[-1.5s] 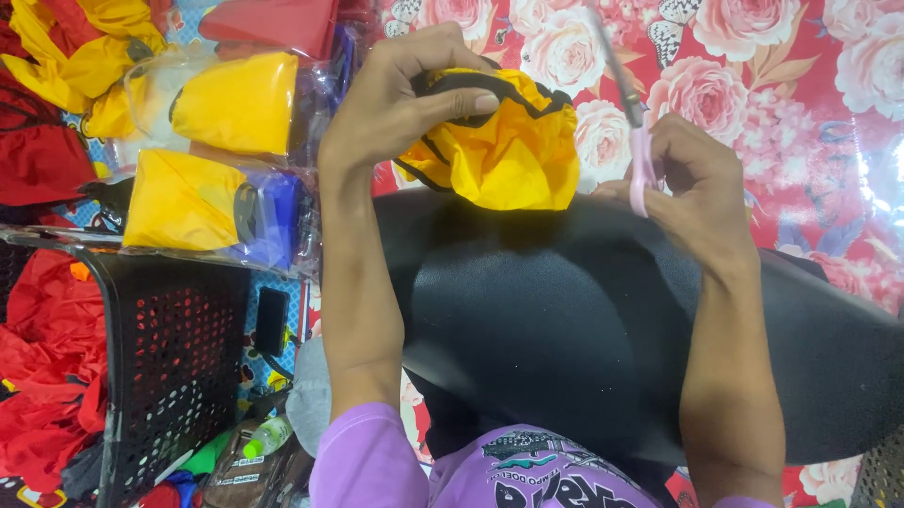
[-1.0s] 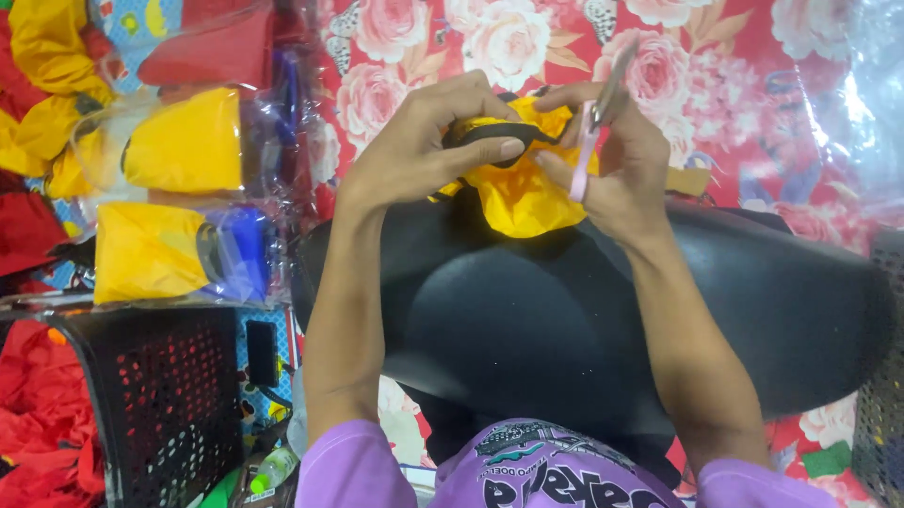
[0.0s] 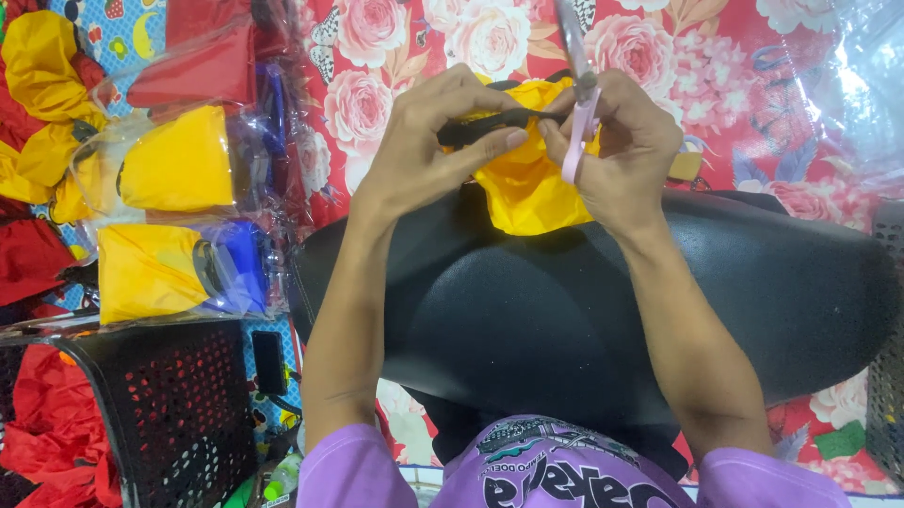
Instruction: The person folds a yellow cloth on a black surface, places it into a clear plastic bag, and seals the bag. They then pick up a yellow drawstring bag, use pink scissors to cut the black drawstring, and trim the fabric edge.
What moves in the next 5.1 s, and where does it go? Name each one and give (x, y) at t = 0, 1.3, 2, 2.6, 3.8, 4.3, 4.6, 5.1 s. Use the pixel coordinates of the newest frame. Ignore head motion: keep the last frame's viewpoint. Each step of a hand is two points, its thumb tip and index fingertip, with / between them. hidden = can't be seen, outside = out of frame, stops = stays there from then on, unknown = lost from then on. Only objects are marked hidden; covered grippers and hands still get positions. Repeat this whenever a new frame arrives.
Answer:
yellow fabric cover with black trim: (530, 162) (431, 96) (431, 94) (432, 95) (411, 146) (409, 166) stops
pink-handled scissors: (585, 90) (516, 99) (515, 97) (528, 88) (527, 134) (521, 147) stops
left hand: (513, 132)/(519, 106) (398, 45)/(377, 19) (396, 45)/(379, 16) (394, 44)/(375, 16) (379, 96)/(384, 81) (380, 114)/(391, 100) stops
right hand: (546, 114)/(557, 107) (517, 155)/(548, 136) (516, 157)/(545, 136) (527, 147)/(560, 139) (539, 200)/(572, 181) (544, 207)/(572, 195) stops

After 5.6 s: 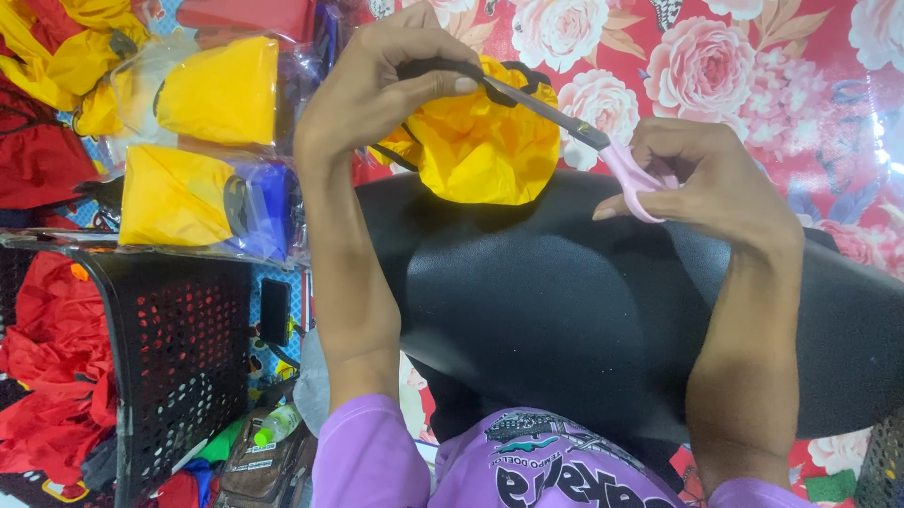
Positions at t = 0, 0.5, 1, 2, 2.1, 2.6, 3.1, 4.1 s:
yellow fabric cover with black trim: (477, 135) (476, 137) (476, 135) (476, 134) (476, 134) (476, 134) (476, 134) (517, 67)
pink-handled scissors: (596, 138) (596, 138) (595, 136) (596, 135) (599, 129) (596, 135) (598, 132) (605, 106)
left hand: (468, 77)/(480, 67) (467, 77)/(479, 66) (468, 76)/(479, 65) (466, 74)/(479, 65) (465, 73)/(479, 64) (468, 73)/(480, 62) (465, 71)/(477, 59) (483, 14)/outside
right hand: (610, 204)/(626, 191) (611, 204)/(625, 191) (607, 203)/(630, 194) (607, 198)/(631, 190) (607, 199)/(638, 191) (607, 202)/(637, 192) (604, 200)/(632, 188) (599, 177)/(628, 149)

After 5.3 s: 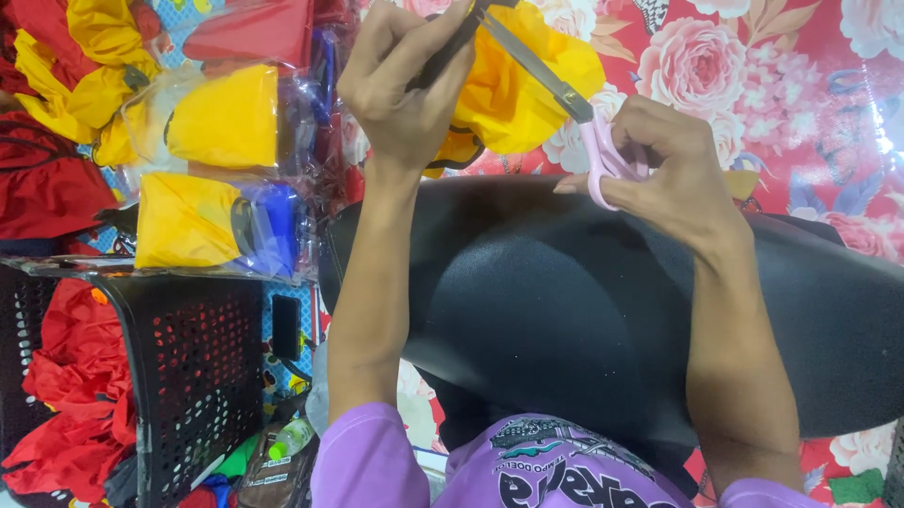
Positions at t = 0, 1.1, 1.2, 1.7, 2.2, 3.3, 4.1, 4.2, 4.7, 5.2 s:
yellow fabric cover with black trim: (514, 85) (521, 85) (521, 87) (508, 80) (561, 150) (573, 170) (581, 150) (575, 137) (545, 79) (540, 84)
pink-handled scissors: (581, 110) (593, 95) (592, 96) (639, 65) (651, 75) (668, 76) (699, 66) (711, 56) (598, 113) (568, 127)
left hand: (464, 34)/(449, 8) (459, 21)/(447, 3) (459, 21)/(447, 1) (461, 21)/outside (547, 81)/(549, 72) (561, 106)/(571, 102) (549, 84)/(566, 91) (540, 71)/(553, 72) (489, 36)/(500, 13) (453, 31)/(470, 18)
right hand: (570, 179)/(597, 154) (577, 166)/(606, 149) (576, 164)/(609, 148) (598, 125)/(638, 126) (594, 125)/(615, 119) (599, 126)/(616, 120) (619, 106)/(641, 81) (626, 105)/(644, 93) (633, 181)/(610, 207) (630, 162)/(601, 216)

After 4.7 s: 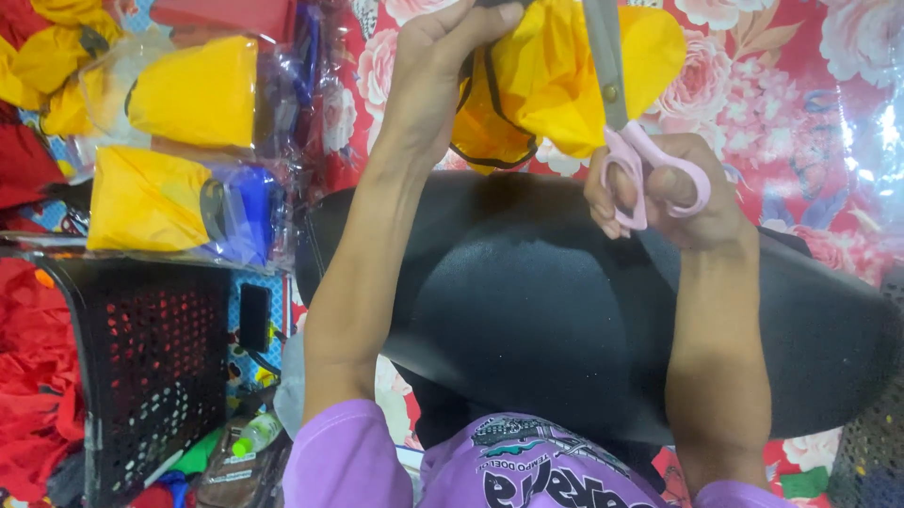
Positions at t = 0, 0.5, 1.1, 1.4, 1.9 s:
yellow fabric cover with black trim: (558, 73) (550, 78) (511, 68) (508, 72) (522, 75)
pink-handled scissors: (616, 113) (582, 125) (620, 80) (608, 84) (599, 87)
left hand: (505, 22)/outside (465, 14)/(482, 2) (460, 11)/outside (468, 14)/outside (481, 13)/outside
right hand: (649, 185)/(618, 210) (647, 165)/(608, 218) (579, 147)/(632, 153) (576, 140)/(634, 140) (576, 143)/(621, 141)

